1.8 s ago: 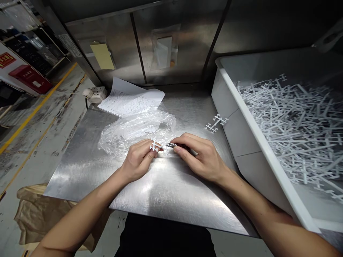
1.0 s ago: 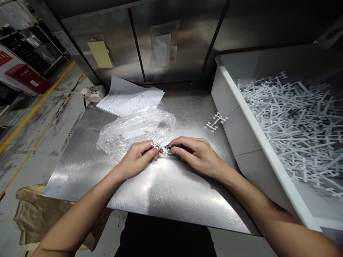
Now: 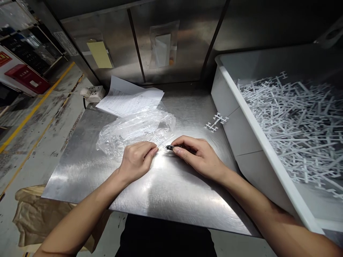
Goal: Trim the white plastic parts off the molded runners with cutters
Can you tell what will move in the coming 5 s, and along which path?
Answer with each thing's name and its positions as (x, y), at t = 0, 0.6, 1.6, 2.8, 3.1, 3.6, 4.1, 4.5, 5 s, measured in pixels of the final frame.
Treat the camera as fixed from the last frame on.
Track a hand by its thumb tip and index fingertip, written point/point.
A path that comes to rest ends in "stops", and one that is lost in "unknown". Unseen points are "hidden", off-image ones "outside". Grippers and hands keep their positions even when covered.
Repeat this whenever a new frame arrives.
small metal cutters: (172, 148) (172, 149) (176, 140) (173, 147) (171, 147) (174, 144) (172, 150) stops
white plastic runner: (160, 148) (160, 147) (166, 151) (169, 155) stops
left hand: (155, 148)/(157, 152) (156, 148)/(157, 152) (161, 153)/(164, 156) (164, 158)/(165, 161) stops
right hand: (173, 148)/(171, 150) (172, 149)/(169, 151) (177, 140)/(174, 142) (174, 148)/(171, 148) (172, 146)/(170, 150) (174, 144)/(173, 148) (173, 150)/(170, 152) (173, 150)/(170, 152) (170, 147)/(171, 153)

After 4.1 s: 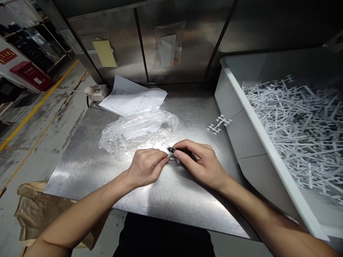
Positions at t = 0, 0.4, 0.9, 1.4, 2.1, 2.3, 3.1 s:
small metal cutters: (174, 150) (174, 150) (172, 148) (179, 140) (176, 147) (175, 147) (173, 149)
white plastic runner: (170, 157) (170, 157) (171, 155) (163, 145) stops
left hand: (167, 157)/(167, 162) (166, 157)/(166, 161) (167, 158)/(166, 163) (157, 149)/(160, 155) (156, 148)/(160, 154) (156, 148)/(160, 154) (156, 148)/(160, 150)
right hand: (175, 151)/(172, 153) (175, 151)/(172, 152) (172, 147)/(173, 153) (180, 141)/(178, 142) (177, 147)/(174, 148) (176, 147)/(173, 148) (174, 150)/(172, 150)

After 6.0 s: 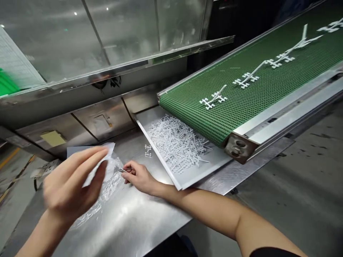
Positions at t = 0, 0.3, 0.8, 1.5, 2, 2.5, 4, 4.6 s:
small metal cutters: (126, 170) (119, 177) (122, 174) (127, 163) (126, 172) (124, 178) (123, 182) (121, 188)
white plastic runner: (214, 99) (209, 97) (204, 94) (125, 175) (130, 181) (120, 192) stops
left hand: (114, 155)/(122, 146) (217, 101)/(227, 103) (186, 96)/(185, 106) (122, 177)/(124, 178) (131, 183)/(132, 185) (119, 193)/(122, 197) stops
right hand: (121, 175)/(121, 171) (117, 180)/(117, 176) (121, 177)/(121, 176) (126, 164)/(130, 167) (122, 175)/(129, 172) (123, 179)/(125, 180) (123, 183)/(124, 185) (120, 190)/(121, 191)

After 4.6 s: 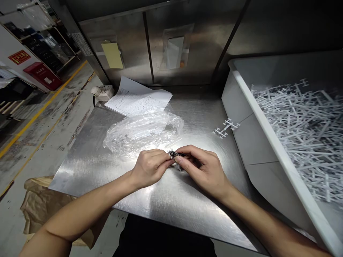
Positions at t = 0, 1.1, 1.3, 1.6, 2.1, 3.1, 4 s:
small metal cutters: (175, 154) (180, 146) (179, 149) (177, 151) (177, 150) stops
white plastic runner: (174, 159) (167, 151) stops
left hand: (173, 158)/(173, 164) (166, 153)/(168, 159) (163, 150)/(163, 159) (163, 149)/(162, 158) (165, 151)/(164, 157) (160, 150)/(162, 152) (160, 149)/(163, 152)
right hand: (175, 156)/(174, 157) (180, 148)/(179, 150) (180, 149)/(178, 149) (179, 152)/(176, 152) (179, 151)/(177, 152) (180, 149)/(179, 151) (181, 150)/(180, 151)

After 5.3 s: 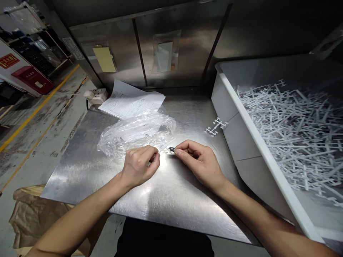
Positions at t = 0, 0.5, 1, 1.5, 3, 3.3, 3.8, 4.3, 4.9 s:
small metal cutters: (173, 150) (176, 144) (179, 142) (176, 145) (173, 152) (172, 151) (172, 152) (174, 148) (178, 145)
white plastic runner: (162, 151) (161, 149) (168, 154) (170, 156) (169, 158) (170, 159) (172, 160) (171, 158) (162, 146)
left hand: (157, 153)/(158, 157) (156, 149)/(157, 152) (158, 155)/(163, 157) (159, 157)/(164, 158) (163, 162)/(164, 166) (164, 163)/(165, 168) (164, 164)/(165, 169) (162, 161)/(166, 163) (152, 150)/(157, 154)
right hand: (174, 149)/(175, 154) (179, 145)/(178, 148) (181, 143)/(180, 146) (179, 146)/(178, 148) (176, 152)/(174, 153) (174, 152)/(173, 153) (174, 150)/(175, 156) (176, 146)/(176, 152) (180, 145)/(178, 146)

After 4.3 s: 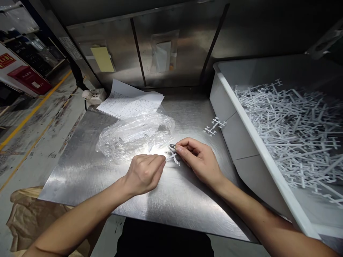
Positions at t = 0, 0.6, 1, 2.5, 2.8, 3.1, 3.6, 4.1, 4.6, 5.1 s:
small metal cutters: (174, 147) (177, 145) (175, 147) (173, 151) (172, 151) (171, 151) (177, 144) (179, 142) (184, 137) (178, 138)
white plastic runner: (170, 157) (161, 146) (163, 148) (160, 149) (161, 150) (162, 150) (160, 148) (153, 155) (51, 192) (54, 224)
left hand: (162, 161)/(165, 163) (151, 150)/(156, 153) (152, 152)/(158, 154) (153, 150)/(156, 154) (154, 152)/(157, 155) (155, 153)/(157, 157) (153, 151)/(155, 156) (138, 160)/(146, 158) (48, 207)/(46, 202) (53, 229)/(51, 235)
right hand: (175, 146)/(176, 151) (179, 145)/(177, 145) (177, 148)/(175, 147) (175, 152)/(174, 151) (174, 150)/(172, 153) (173, 149)/(172, 154) (180, 144)/(178, 147) (182, 143)/(180, 144) (186, 139)/(185, 138) (179, 139)/(180, 139)

